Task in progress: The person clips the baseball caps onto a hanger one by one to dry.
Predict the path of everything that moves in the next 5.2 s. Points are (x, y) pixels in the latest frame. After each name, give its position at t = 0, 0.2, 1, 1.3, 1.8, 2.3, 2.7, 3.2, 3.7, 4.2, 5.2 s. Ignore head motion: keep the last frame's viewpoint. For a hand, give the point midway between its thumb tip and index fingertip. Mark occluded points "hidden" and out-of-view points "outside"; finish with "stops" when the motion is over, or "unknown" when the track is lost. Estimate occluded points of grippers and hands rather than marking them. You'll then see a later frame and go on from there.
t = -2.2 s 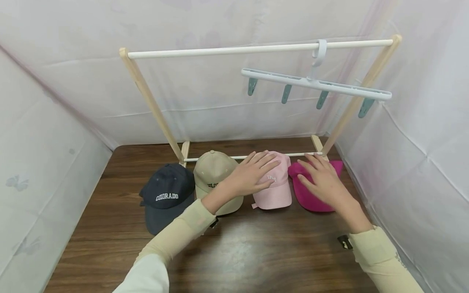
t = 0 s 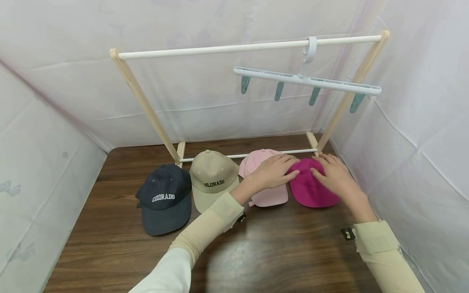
left hand: (294, 166) (294, 166) (293, 166) (295, 166) (294, 166) (294, 164) (298, 160) (300, 160) (295, 164) (294, 164) (300, 157)
right hand: (308, 163) (308, 164) (309, 164) (310, 163) (313, 163) (313, 162) (312, 162) (311, 164) (311, 166) (313, 164) (320, 153)

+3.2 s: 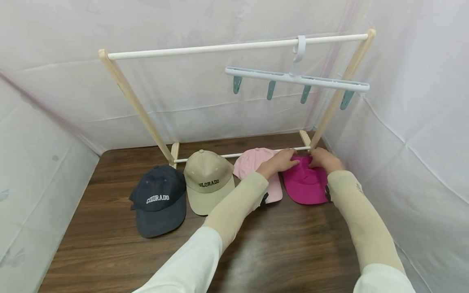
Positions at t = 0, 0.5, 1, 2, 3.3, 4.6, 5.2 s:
magenta baseball cap: (306, 179) (304, 181) (306, 182) (307, 179) (306, 175) (312, 162) (318, 154)
left hand: (293, 157) (289, 161) (288, 162) (294, 155) (298, 150) (309, 138) (316, 129)
right hand: (304, 162) (305, 163) (307, 161) (313, 150) (311, 150) (324, 137) (331, 128)

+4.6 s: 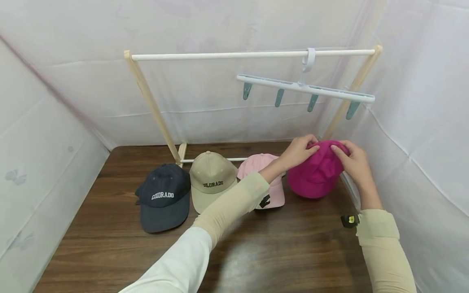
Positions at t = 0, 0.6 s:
magenta baseball cap: (316, 169) (322, 161)
left hand: (314, 146) (321, 137)
right hand: (329, 145) (336, 137)

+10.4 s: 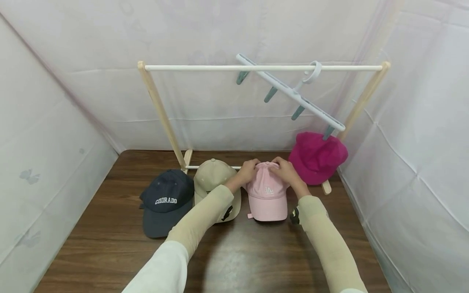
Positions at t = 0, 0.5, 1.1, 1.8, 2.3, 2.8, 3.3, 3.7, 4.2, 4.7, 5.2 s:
light pink baseball cap: (267, 192) (268, 193) (269, 191) (270, 186) (270, 182) (272, 181) (270, 180) (271, 177) (274, 174) (275, 172) (276, 166)
left hand: (254, 166) (256, 166) (260, 164) (263, 160) (265, 156) (267, 155) (267, 152) (267, 149) (269, 146) (271, 143) (275, 137)
right hand: (265, 166) (265, 165) (268, 162) (270, 157) (271, 154) (273, 153) (273, 150) (276, 147) (279, 145) (280, 143) (284, 136)

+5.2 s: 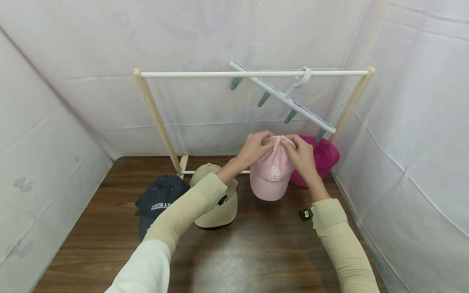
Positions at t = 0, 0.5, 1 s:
light pink baseball cap: (271, 168) (274, 163) (275, 159)
left hand: (269, 140) (273, 135) (276, 129)
right hand: (277, 139) (282, 134) (283, 131)

